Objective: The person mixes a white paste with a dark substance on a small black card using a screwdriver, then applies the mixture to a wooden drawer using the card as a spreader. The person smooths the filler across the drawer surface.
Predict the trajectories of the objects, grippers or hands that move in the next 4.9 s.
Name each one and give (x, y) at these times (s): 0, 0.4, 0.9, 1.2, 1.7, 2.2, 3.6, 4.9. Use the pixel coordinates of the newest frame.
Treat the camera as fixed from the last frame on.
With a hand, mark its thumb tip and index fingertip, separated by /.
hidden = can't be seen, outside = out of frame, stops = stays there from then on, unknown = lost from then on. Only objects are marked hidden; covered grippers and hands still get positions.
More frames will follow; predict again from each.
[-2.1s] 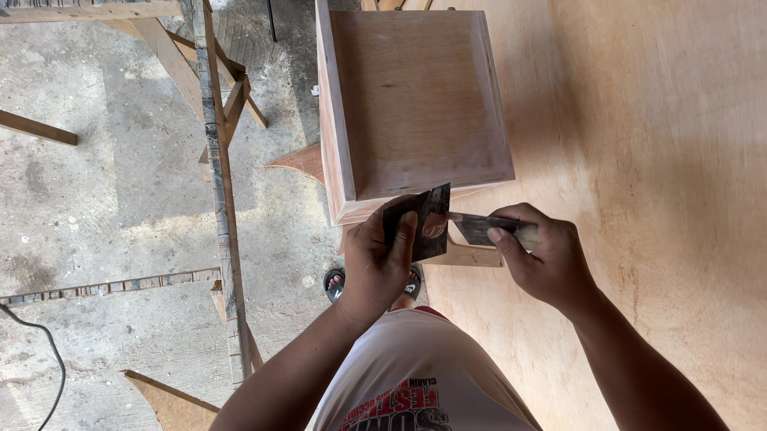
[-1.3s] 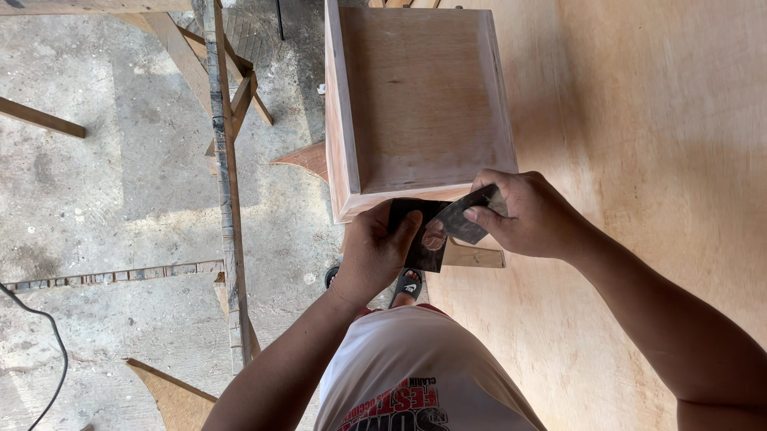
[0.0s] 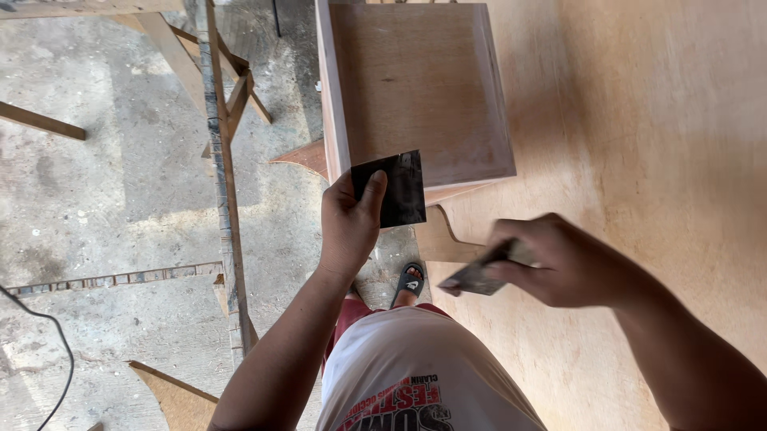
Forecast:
black square metal scraper card: (389, 189) (419, 206) (439, 218) (434, 230) (418, 224) (420, 224) (422, 219) (436, 208)
black rectangular metal scraper card: (484, 271) (464, 241) (487, 179) (540, 211) (539, 199) (499, 214) (487, 222) (507, 220)
left hand: (380, 173)/(384, 188) (409, 187)/(410, 195) (425, 190)/(420, 196) (424, 195)/(423, 203) (411, 199)/(408, 213) (417, 202)/(418, 215) (417, 194)/(419, 198) (433, 184)/(434, 188)
right hand: (488, 273)/(485, 269) (468, 259)/(444, 251) (478, 214)/(475, 200) (539, 206)/(548, 176) (538, 192)/(557, 180) (505, 211)/(509, 196) (500, 241)/(459, 225) (526, 237)/(480, 223)

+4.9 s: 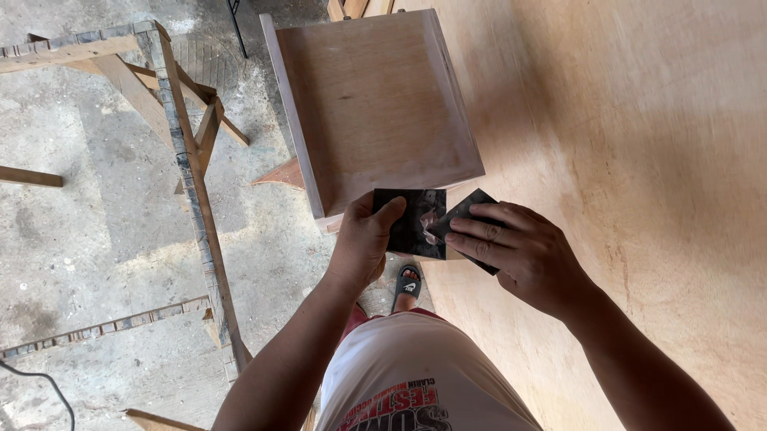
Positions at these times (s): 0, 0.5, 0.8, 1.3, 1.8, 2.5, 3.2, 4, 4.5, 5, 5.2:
black square metal scraper card: (409, 221) (394, 228) (390, 230) (372, 237) (368, 248) (376, 227) (330, 153) (332, 163) stops
black rectangular metal scraper card: (472, 229) (461, 234) (447, 237) (421, 249) (415, 250) (414, 245) (489, 47) outside (432, 17) (439, 40) (442, 48)
left hand: (403, 198)/(404, 201) (387, 205)/(388, 207) (378, 210)/(381, 216) (365, 212)/(368, 217) (362, 223)/(365, 228) (368, 205)/(371, 210) (315, 141)/(317, 147) (316, 152)/(317, 165) stops
right hand: (494, 243)/(446, 236) (477, 246)/(434, 246) (457, 246)/(419, 241) (435, 261)/(397, 262) (442, 261)/(392, 261) (443, 252)/(393, 259) (491, 43)/(480, 39) outside/(427, 5) (467, 15)/(419, 18) (469, 42)/(423, 30) (467, 51)/(425, 35)

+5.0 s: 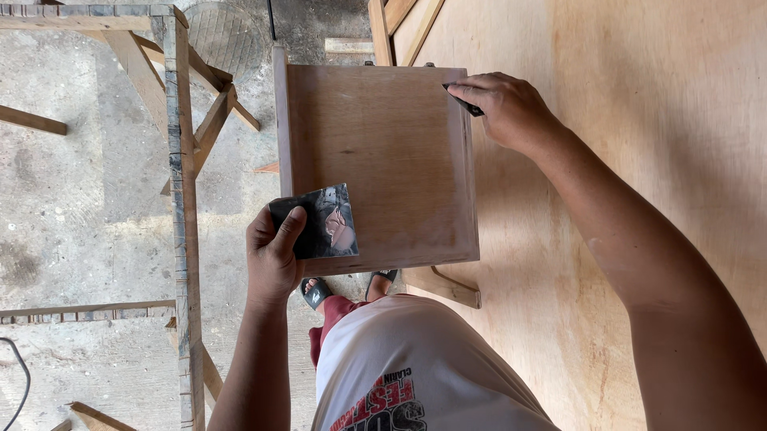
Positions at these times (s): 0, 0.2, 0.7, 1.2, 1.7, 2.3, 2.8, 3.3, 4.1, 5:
black square metal scraper card: (314, 223) (314, 223) (315, 223) (316, 226) (328, 221) (380, 224) (382, 223) (383, 218) (388, 208) (341, 207)
black rectangular metal scraper card: (466, 101) (466, 112) (476, 142) (484, 223) (545, 216) (440, 241) (512, 209) (466, 209) (428, 227) (469, 70)
left hand: (298, 210)/(297, 224) (299, 209)/(297, 223) (301, 212)/(301, 213) (302, 213)/(304, 214) (320, 206)/(318, 210) (366, 205)/(373, 208) (370, 193)/(367, 199) (370, 196)/(374, 212) (372, 185)/(380, 197) (330, 191)/(332, 205)
right hand: (497, 109)/(451, 87) (493, 120)/(451, 95) (492, 155)/(457, 136) (490, 238)/(462, 216) (543, 224)/(549, 198) (458, 245)/(431, 235) (516, 205)/(516, 169) (474, 205)/(485, 181) (436, 232)/(411, 223) (484, 68)/(461, 67)

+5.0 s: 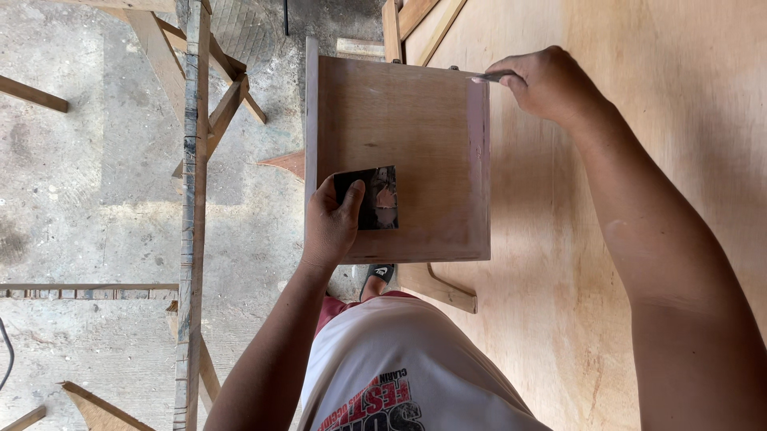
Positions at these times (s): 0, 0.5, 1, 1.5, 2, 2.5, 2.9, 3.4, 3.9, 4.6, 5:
black square metal scraper card: (367, 199) (365, 197) (366, 199) (368, 199) (368, 200) (367, 200) (368, 199) (367, 198) (369, 196) (412, 256) (409, 278)
black rectangular metal scraper card: (497, 77) (480, 75) (479, 91) (480, 126) (486, 158) (487, 188) (489, 213) (489, 258) (525, 292) (461, 275) (464, 294)
left hand: (358, 182)/(358, 196) (356, 181)/(356, 194) (357, 183)/(356, 196) (356, 182)/(359, 180) (356, 180)/(361, 179) (358, 181)/(362, 180) (358, 180)/(362, 182) (358, 180)/(361, 185) (356, 178)/(361, 184) (405, 235)/(402, 241) (403, 243)/(401, 240)
right hand: (513, 76)/(489, 73) (504, 79)/(479, 70) (510, 104)/(473, 84) (502, 136)/(471, 119) (503, 172)/(470, 153) (498, 202)/(469, 182) (497, 229)/(469, 205) (495, 275)/(466, 249) (533, 306)/(514, 281) (458, 306)/(444, 290) (465, 281)/(473, 249)

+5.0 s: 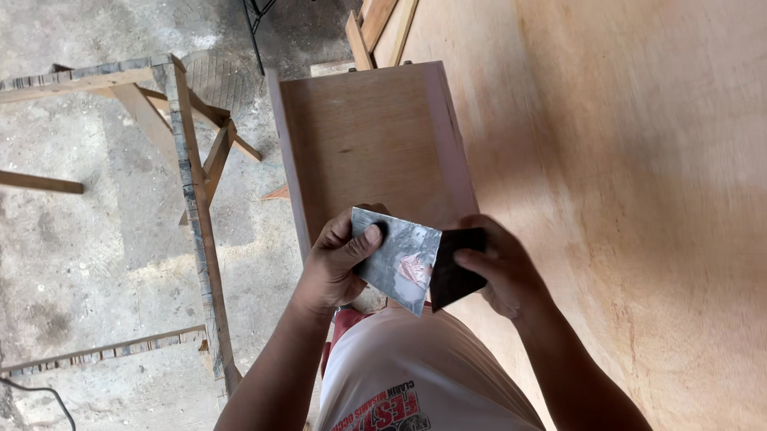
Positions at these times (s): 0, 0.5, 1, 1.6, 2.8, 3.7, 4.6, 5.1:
black square metal scraper card: (394, 259) (358, 266) (360, 264) (372, 232) (360, 241) (363, 236) (267, 196) (317, 201)
black rectangular metal scraper card: (458, 266) (538, 137) (487, 155) (541, 215) (468, 231) (427, 231) (382, 239) (381, 204)
left hand: (381, 227)/(380, 225) (349, 243)/(352, 244) (348, 242)/(356, 230) (359, 211)/(364, 207) (346, 226)/(355, 228) (349, 220)/(363, 232) (233, 197)/(247, 194) (285, 193)/(290, 196)
right hand: (456, 253)/(458, 222) (542, 132)/(559, 124) (490, 157)/(483, 145) (548, 216)/(540, 205) (481, 229)/(471, 219) (436, 225)/(423, 219) (407, 235)/(374, 237) (391, 219)/(366, 214)

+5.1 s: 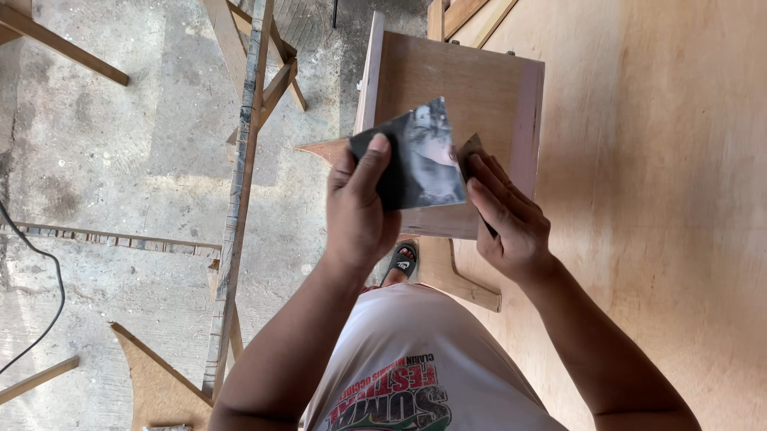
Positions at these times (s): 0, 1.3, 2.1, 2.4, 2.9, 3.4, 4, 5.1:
black square metal scraper card: (407, 156) (382, 169) (283, 164) (293, 238) (310, 277) (343, 263) (347, 246) (328, 243)
black rectangular metal scraper card: (477, 177) (437, 180) (441, 172) (398, 172) (381, 204) (384, 207) (429, 214) (404, 207)
left hand: (380, 137)/(382, 142) (367, 145)/(375, 155) (258, 150)/(264, 148) (278, 225)/(282, 221) (294, 263)/(298, 263) (327, 239)/(330, 237) (326, 232)/(332, 233) (311, 225)/(318, 227)
right hand: (477, 196)/(463, 181) (461, 182)/(436, 183) (458, 170)/(433, 166) (413, 164)/(398, 175) (395, 208)/(383, 217) (390, 218)/(374, 228) (443, 223)/(426, 237) (426, 209)/(401, 223)

